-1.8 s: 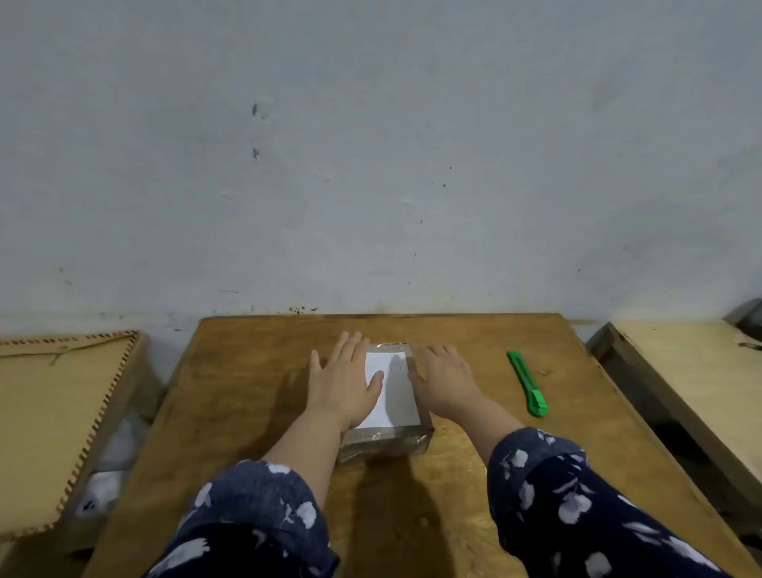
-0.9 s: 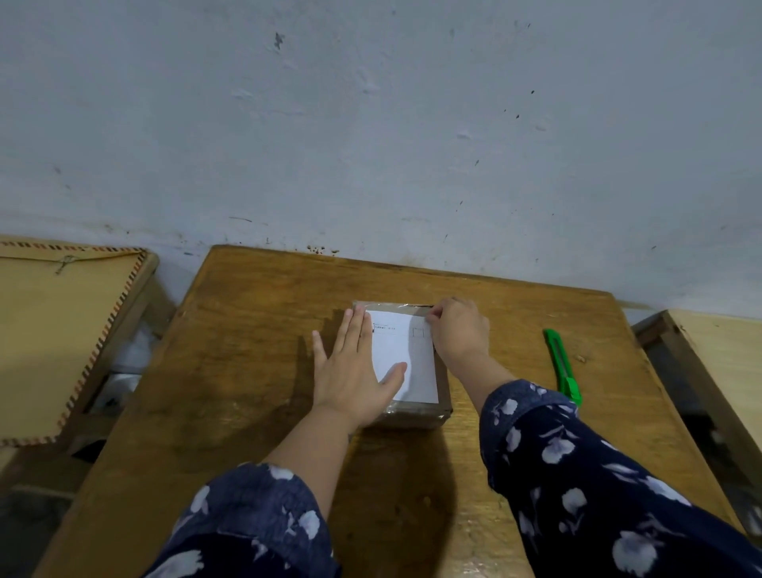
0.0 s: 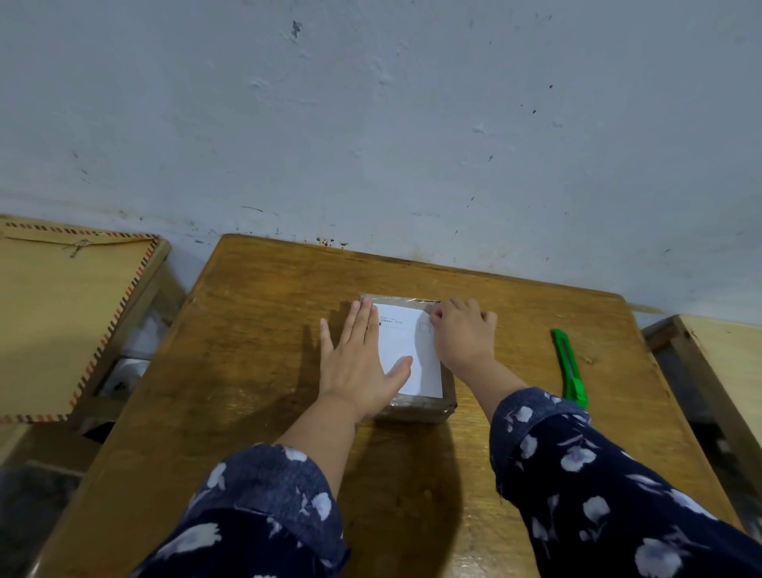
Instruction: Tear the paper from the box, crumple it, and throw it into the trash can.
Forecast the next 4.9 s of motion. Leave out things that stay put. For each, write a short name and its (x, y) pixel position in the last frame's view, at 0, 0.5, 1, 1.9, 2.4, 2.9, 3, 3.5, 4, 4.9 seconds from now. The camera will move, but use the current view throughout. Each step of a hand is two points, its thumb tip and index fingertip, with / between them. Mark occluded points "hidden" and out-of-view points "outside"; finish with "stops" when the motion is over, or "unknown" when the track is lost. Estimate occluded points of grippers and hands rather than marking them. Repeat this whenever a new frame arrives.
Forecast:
white paper label: (407, 349) (409, 348) (409, 348) (404, 363) (405, 378) (453, 352) (452, 360) (596, 497) outside outside
left hand: (408, 350)/(372, 298) (408, 349)/(372, 298) (410, 350)/(371, 298) (407, 389)/(374, 316) (399, 403)/(374, 324) (406, 398)/(375, 321) (419, 373)/(400, 313) (592, 455)/(574, 427) outside outside
right hand: (437, 312)/(433, 308) (434, 307)/(433, 310) (438, 305)/(439, 291) (422, 330)/(413, 323) (404, 343)/(400, 345) (467, 319)/(467, 322) (463, 330)/(466, 333) (588, 446)/(592, 462) outside outside

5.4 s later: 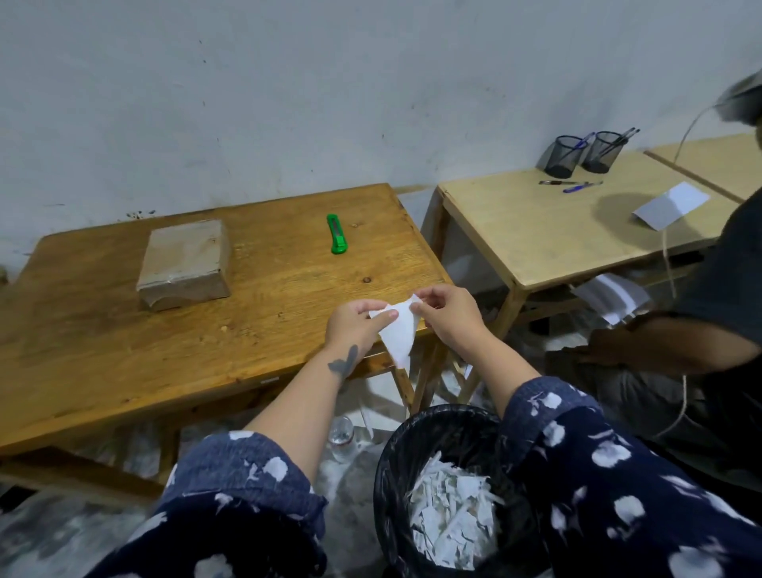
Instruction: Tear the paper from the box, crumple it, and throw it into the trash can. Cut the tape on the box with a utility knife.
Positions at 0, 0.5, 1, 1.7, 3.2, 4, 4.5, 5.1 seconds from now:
white paper label: (399, 330) (403, 331) (413, 314) (434, 327) (474, 373) (502, 446) (456, 512) hidden
left hand: (398, 311)/(392, 307) (398, 305)/(397, 308) (395, 299)/(398, 301) (432, 312)/(426, 304) (474, 334)/(482, 341) (497, 441)/(503, 446) (445, 488)/(453, 498) (427, 337)/(439, 346)
right hand: (411, 301)/(410, 292) (416, 306)/(430, 305) (416, 312)/(412, 319) (426, 317)/(436, 326) (482, 361)/(477, 365) (499, 449)/(505, 455) (490, 519)/(488, 520) (458, 339)/(454, 347)

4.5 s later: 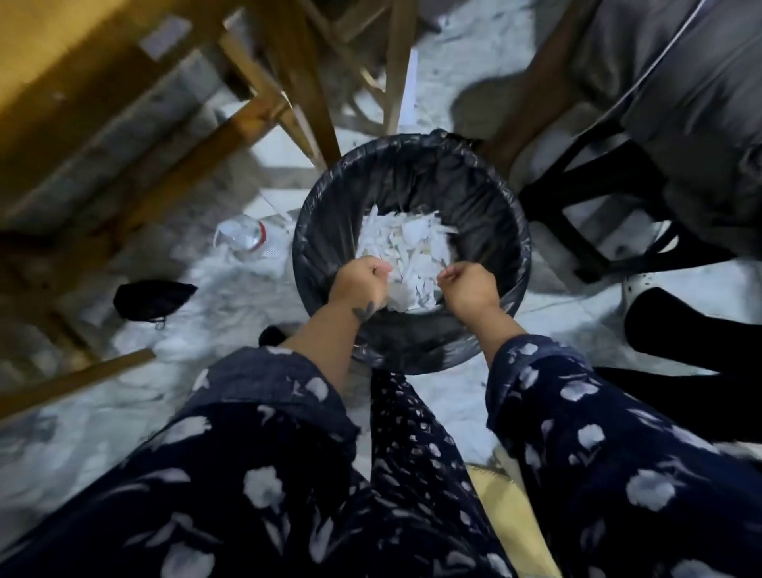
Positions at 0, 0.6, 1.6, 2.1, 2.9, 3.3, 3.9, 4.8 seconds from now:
left hand: (378, 270)/(392, 275) outside/(199, 9) outside outside outside outside outside outside
right hand: (442, 279)/(439, 284) outside/(264, 4) outside outside unknown

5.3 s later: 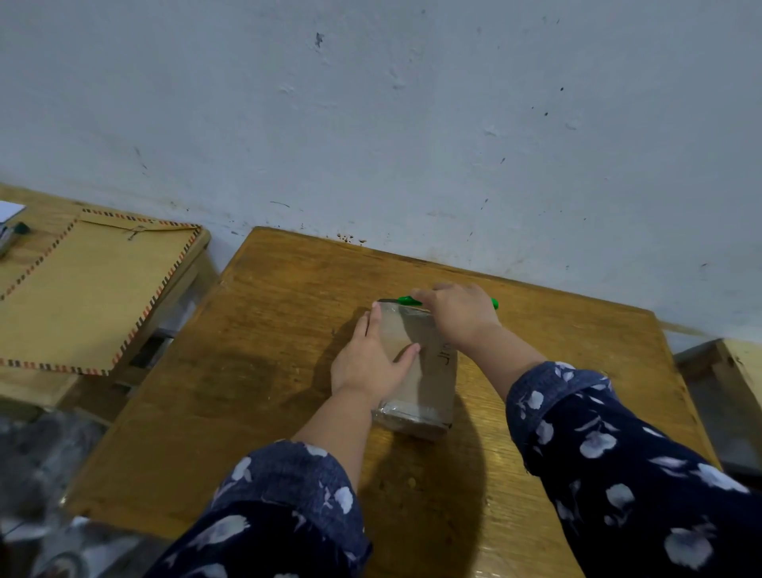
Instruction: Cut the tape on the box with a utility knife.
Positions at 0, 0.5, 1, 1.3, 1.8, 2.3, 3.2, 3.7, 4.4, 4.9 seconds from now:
brown cardboard box: (412, 368) (413, 368) (416, 368) (416, 368) (413, 368) (408, 368) (393, 370) stops
green utility knife: (414, 300) (445, 308) (463, 313) (479, 316) (507, 328) (450, 377) (365, 417) (356, 412) (364, 415) (390, 422)
left hand: (416, 341)/(374, 296) (417, 340)/(374, 295) (418, 340)/(375, 295) (419, 339)/(375, 294) (417, 339)/(376, 295) (382, 405)/(373, 338) (353, 408)/(364, 344) stops
right hand: (434, 302)/(409, 283) (470, 303)/(438, 286) (495, 306)/(456, 289) (509, 310)/(473, 291) (524, 326)/(506, 310) (463, 375)/(448, 351) (392, 404)/(378, 372) (388, 403)/(366, 364) (394, 406)/(376, 370) (438, 415)/(402, 377)

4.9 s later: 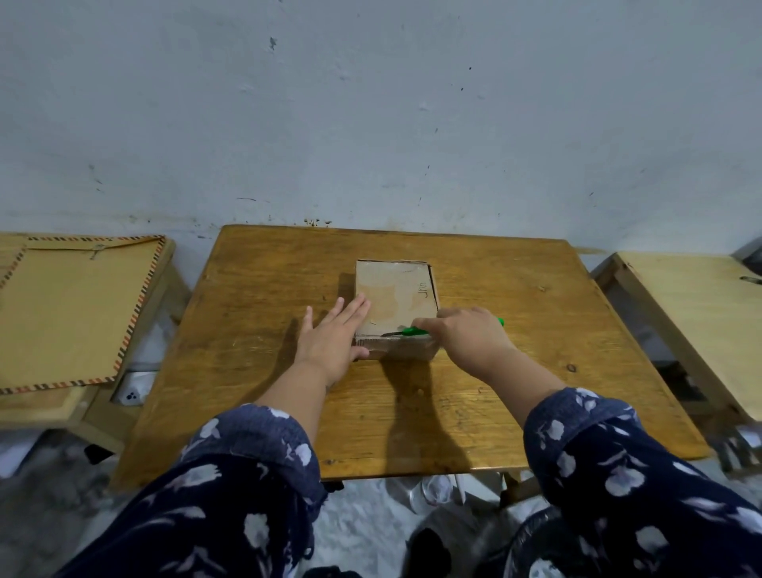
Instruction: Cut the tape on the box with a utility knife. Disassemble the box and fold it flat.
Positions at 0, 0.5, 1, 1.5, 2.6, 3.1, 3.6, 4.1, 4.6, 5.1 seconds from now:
brown cardboard box: (396, 307) (397, 309) (401, 307) (399, 304) (401, 310) (410, 312) (413, 312) (418, 311) (420, 340) (430, 344)
green utility knife: (416, 331) (475, 339) (527, 327) (519, 290) (527, 294) stops
left hand: (368, 347)/(368, 293) (370, 348)/(366, 293) (418, 301)/(397, 269) (444, 301)/(408, 266) (445, 323)/(403, 273) (439, 320)/(401, 273) (443, 321)/(402, 273) (414, 311)/(397, 266) (382, 347)/(371, 294) (377, 360)/(369, 304)
right hand: (446, 327)/(410, 308) (494, 339)/(468, 323) (517, 335)/(525, 295) (517, 291)/(525, 282) (461, 309)/(456, 290) (453, 314)/(473, 281) (469, 295)/(468, 267) (483, 298)/(476, 297) (463, 341)/(462, 309) (490, 257)/(490, 247)

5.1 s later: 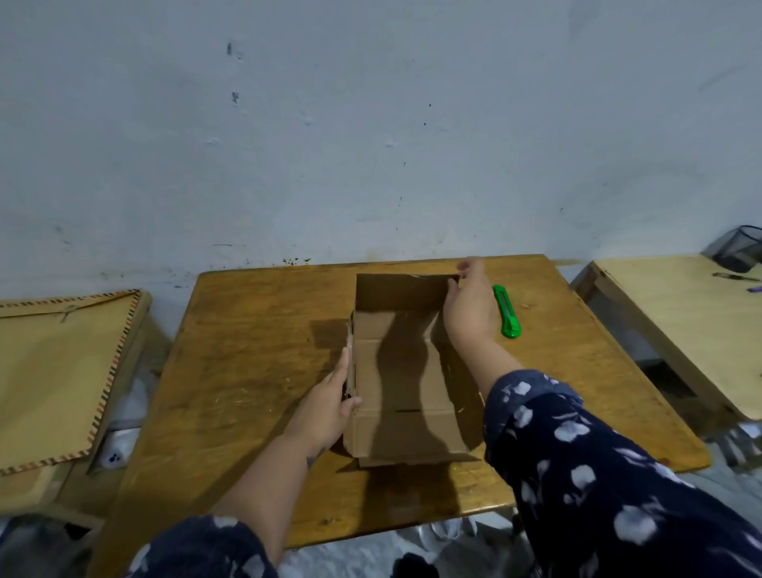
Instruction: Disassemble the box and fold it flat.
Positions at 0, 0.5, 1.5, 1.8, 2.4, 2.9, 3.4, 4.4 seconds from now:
brown cardboard box: (411, 369) (402, 333) (411, 343) (415, 357) (399, 369) (399, 366) (395, 362) (391, 328)
left hand: (360, 392)/(346, 337) (361, 361)/(334, 315) (370, 357)/(323, 339) (368, 363)/(322, 342) (298, 382)/(281, 357) (385, 337)/(353, 307) (376, 349)/(334, 321) (345, 270)/(336, 249)
right hand: (458, 277)/(457, 267) (443, 273)/(434, 237) (398, 365)/(403, 337) (403, 380)/(407, 348) (390, 398)/(395, 362) (443, 300)/(452, 290) (436, 274)/(440, 278) (457, 297)/(461, 284)

